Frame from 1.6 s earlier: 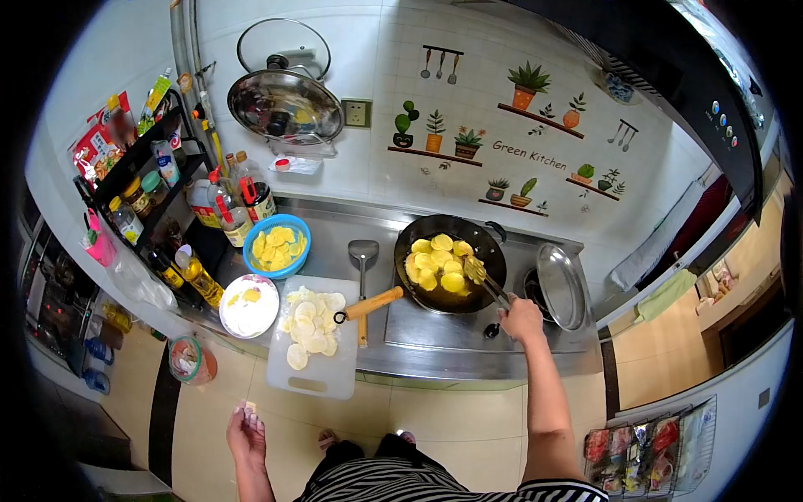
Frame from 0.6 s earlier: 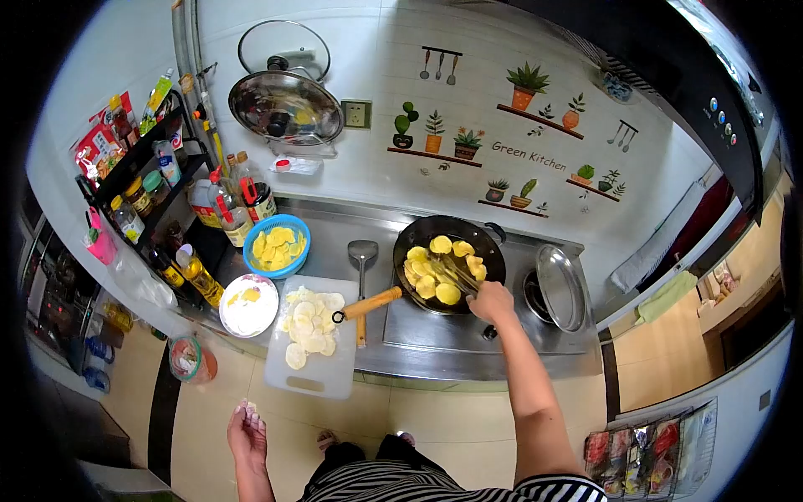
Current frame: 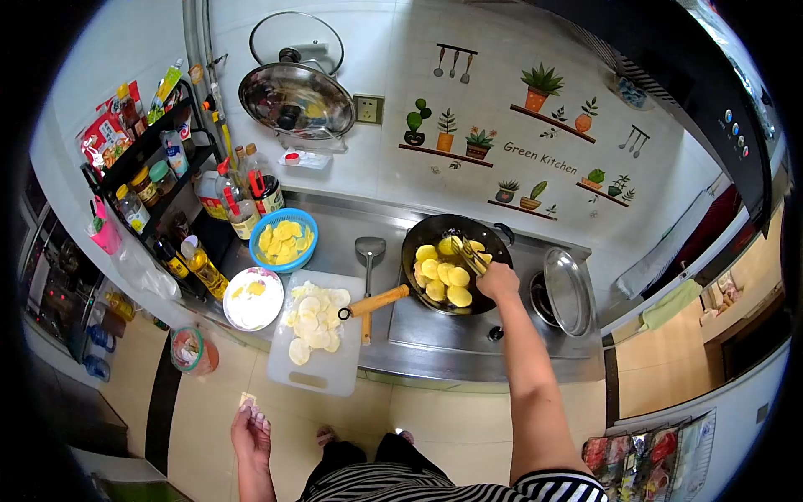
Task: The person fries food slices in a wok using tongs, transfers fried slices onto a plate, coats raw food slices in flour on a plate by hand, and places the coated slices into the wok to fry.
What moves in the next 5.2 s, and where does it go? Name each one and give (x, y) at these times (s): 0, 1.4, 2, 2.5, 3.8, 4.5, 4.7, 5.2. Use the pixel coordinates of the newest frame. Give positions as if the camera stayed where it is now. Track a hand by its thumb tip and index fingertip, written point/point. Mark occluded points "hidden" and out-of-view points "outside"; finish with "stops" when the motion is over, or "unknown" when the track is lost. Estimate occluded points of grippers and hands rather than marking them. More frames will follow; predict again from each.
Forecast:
metal tongs: (472, 257) (449, 306) (461, 285) (472, 310) (457, 264) (453, 245) (455, 255) (471, 271)
left hand: (246, 407)/(248, 400) (293, 441)/(300, 440) (313, 440)/(318, 437) (310, 445)/(317, 438) (240, 335)/(248, 333) (208, 303)/(216, 303) (210, 312)/(217, 313) (224, 317)/(231, 317)
right hand: (480, 278)/(491, 274) (462, 319)/(475, 305) (466, 312)/(475, 295) (488, 343)/(499, 324) (469, 302)/(482, 301) (467, 275)/(477, 277) (466, 284)/(479, 286) (489, 304)/(499, 306)

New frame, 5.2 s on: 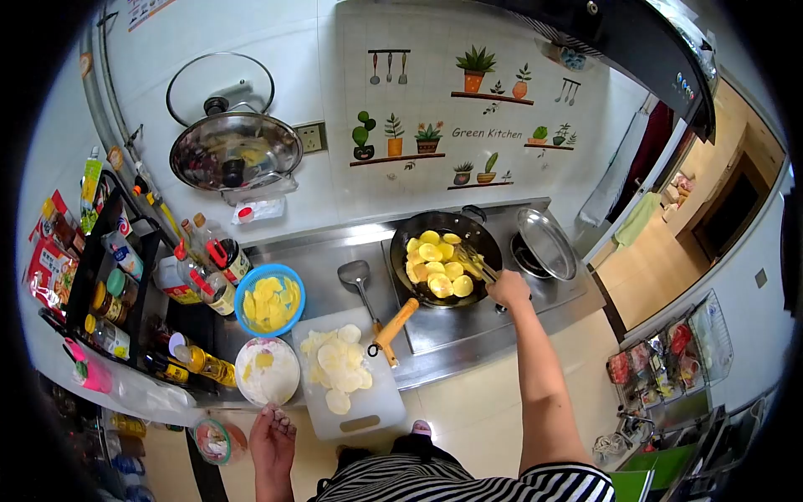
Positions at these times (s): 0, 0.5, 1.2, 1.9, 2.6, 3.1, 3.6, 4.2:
metal tongs: (478, 265) (450, 268) (473, 265) (500, 290) (555, 240) (545, 243) (499, 257) hidden
left hand: (266, 410)/(272, 407) (276, 415)/(281, 409) (274, 412)/(282, 408) (269, 402)/(274, 397) (352, 409)/(353, 403) (340, 405)/(341, 396) (256, 392)/(261, 385) (238, 396)/(242, 389)
right hand: (495, 285)/(502, 283) (461, 284)/(472, 280) (486, 299)/(501, 285) (506, 324)/(523, 314) (553, 263)/(564, 263) (561, 262)/(563, 257) (380, 385)/(381, 385) (273, 361)/(268, 348)

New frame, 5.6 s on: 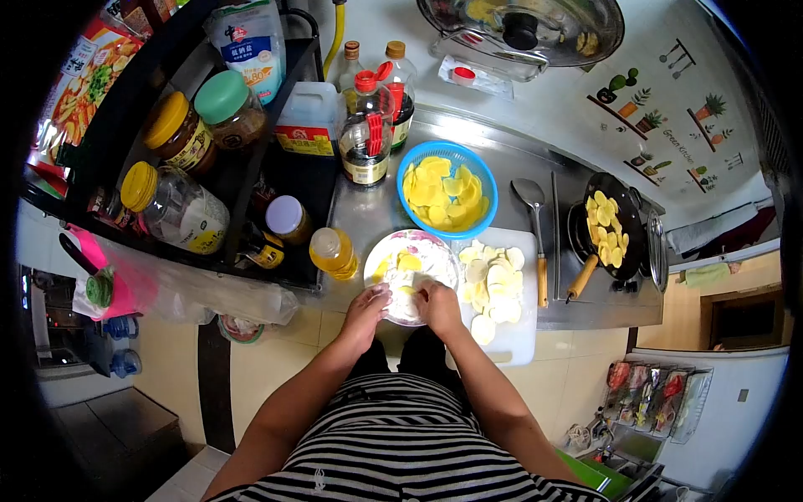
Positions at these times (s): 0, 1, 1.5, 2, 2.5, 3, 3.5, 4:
thin potato slice: (409, 261) (409, 261) (409, 261) (413, 261) (410, 286) (420, 297) (420, 297) (419, 283)
left hand: (386, 295)/(388, 287) (387, 302)/(388, 293) (390, 303)/(391, 294) (383, 306)/(385, 297) (388, 303)/(389, 293) (389, 297)/(392, 289) (415, 290)/(418, 282) (388, 282)/(392, 277)
right hand: (418, 297)/(418, 289) (446, 293)/(445, 286) (437, 271)/(426, 260) (422, 273)/(423, 263) (422, 298)/(423, 294) (432, 291)/(435, 288) (430, 299)/(431, 292) (417, 295)/(422, 291)

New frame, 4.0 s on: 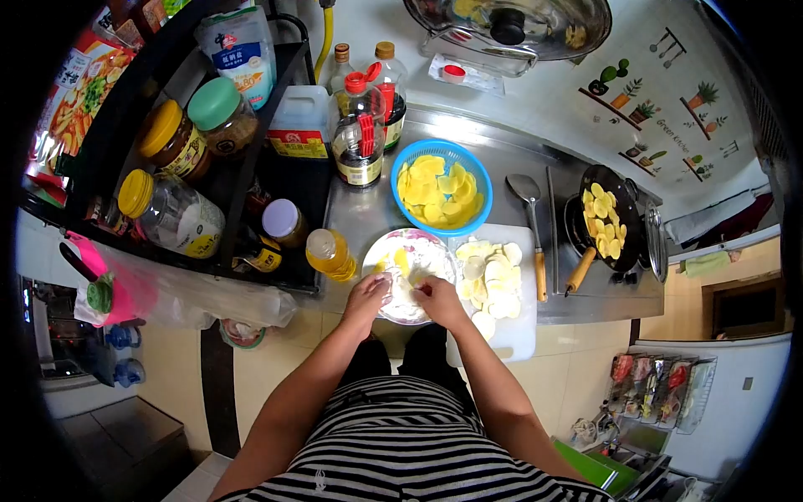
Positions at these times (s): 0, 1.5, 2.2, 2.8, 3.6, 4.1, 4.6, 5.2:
thin potato slice: (417, 281) (402, 291) (502, 257) hidden hidden hidden hidden hidden
small potato slice: hidden (426, 281) (426, 281) (420, 284) (417, 283) (487, 264) hidden hidden
thin potato slice: (401, 259) (401, 259) (401, 259) (401, 259) (401, 259) (401, 259) (400, 256) (415, 269)
left hand: (386, 282)/(390, 277) (382, 287)/(382, 273) (393, 287)/(393, 275) (389, 293)/(388, 282) (411, 299)/(413, 288) (403, 294)/(402, 283) (393, 299)/(389, 285) (396, 297)/(392, 282)
right hand: (415, 294)/(420, 289) (404, 303)/(405, 296) (504, 266)/(500, 260) (426, 294)/(426, 287) (428, 290)/(429, 282) (493, 271)/(493, 262) (397, 265)/(408, 250) (423, 281)/(426, 268)

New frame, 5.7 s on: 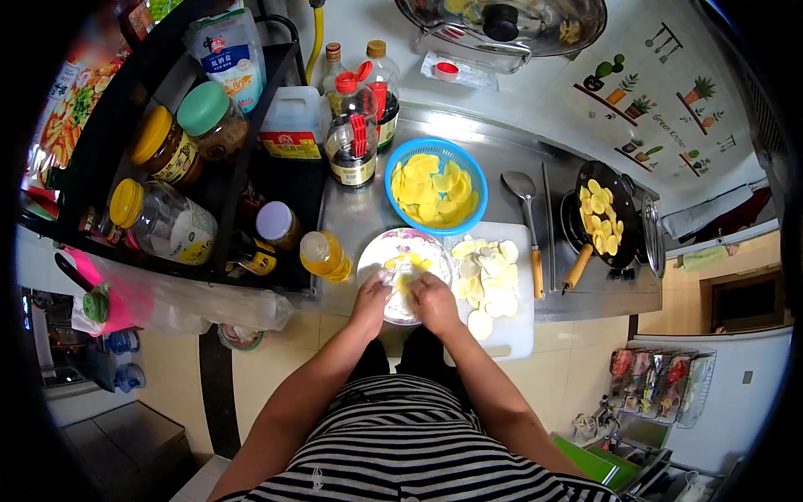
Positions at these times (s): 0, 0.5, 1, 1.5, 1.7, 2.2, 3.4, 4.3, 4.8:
thin potato slice: (405, 285) (397, 292) (402, 292) (414, 286) (420, 283) (495, 263) hidden hidden hidden
thin potato slice: hidden hidden hidden hidden hidden hidden (397, 293) (399, 286) (416, 287)
right hand: (415, 294)/(412, 286) (405, 298)/(405, 284) (407, 307)/(402, 300) (414, 297)/(414, 289) (420, 293)/(421, 285) (504, 277)/(499, 264) (414, 289)/(415, 279) (414, 296)/(409, 286) (421, 290)/(419, 281)

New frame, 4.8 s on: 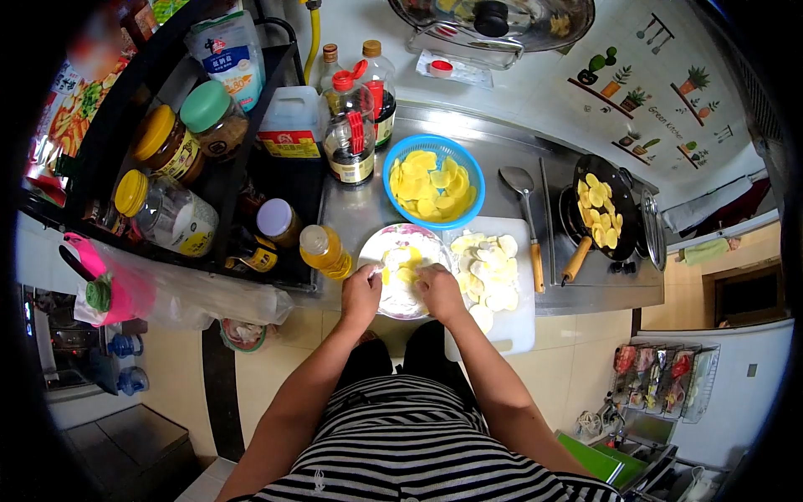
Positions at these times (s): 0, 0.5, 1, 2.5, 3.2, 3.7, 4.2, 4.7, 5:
thin potato slice: (415, 281) (397, 284) (408, 284) (406, 281) (477, 260) hidden hidden hidden hidden
floured potato slice: hidden hidden hidden hidden (387, 269) (404, 276) (414, 286) (424, 274) (419, 262)
left hand: (378, 275)/(378, 268) (380, 285)/(381, 283) (377, 283)/(378, 283) (378, 281)/(378, 281) (386, 276)/(384, 269) (401, 280)/(400, 276) (385, 296)/(388, 291) (389, 269)/(387, 267) (395, 272)/(393, 272)
right hand: (420, 284)/(419, 275) (407, 294)/(404, 280) (419, 286)/(419, 279) (413, 286)/(413, 278) (478, 264)/(476, 257) (411, 287)/(415, 277) (419, 293)/(418, 289) (430, 275)/(431, 270) (422, 270)/(428, 264)

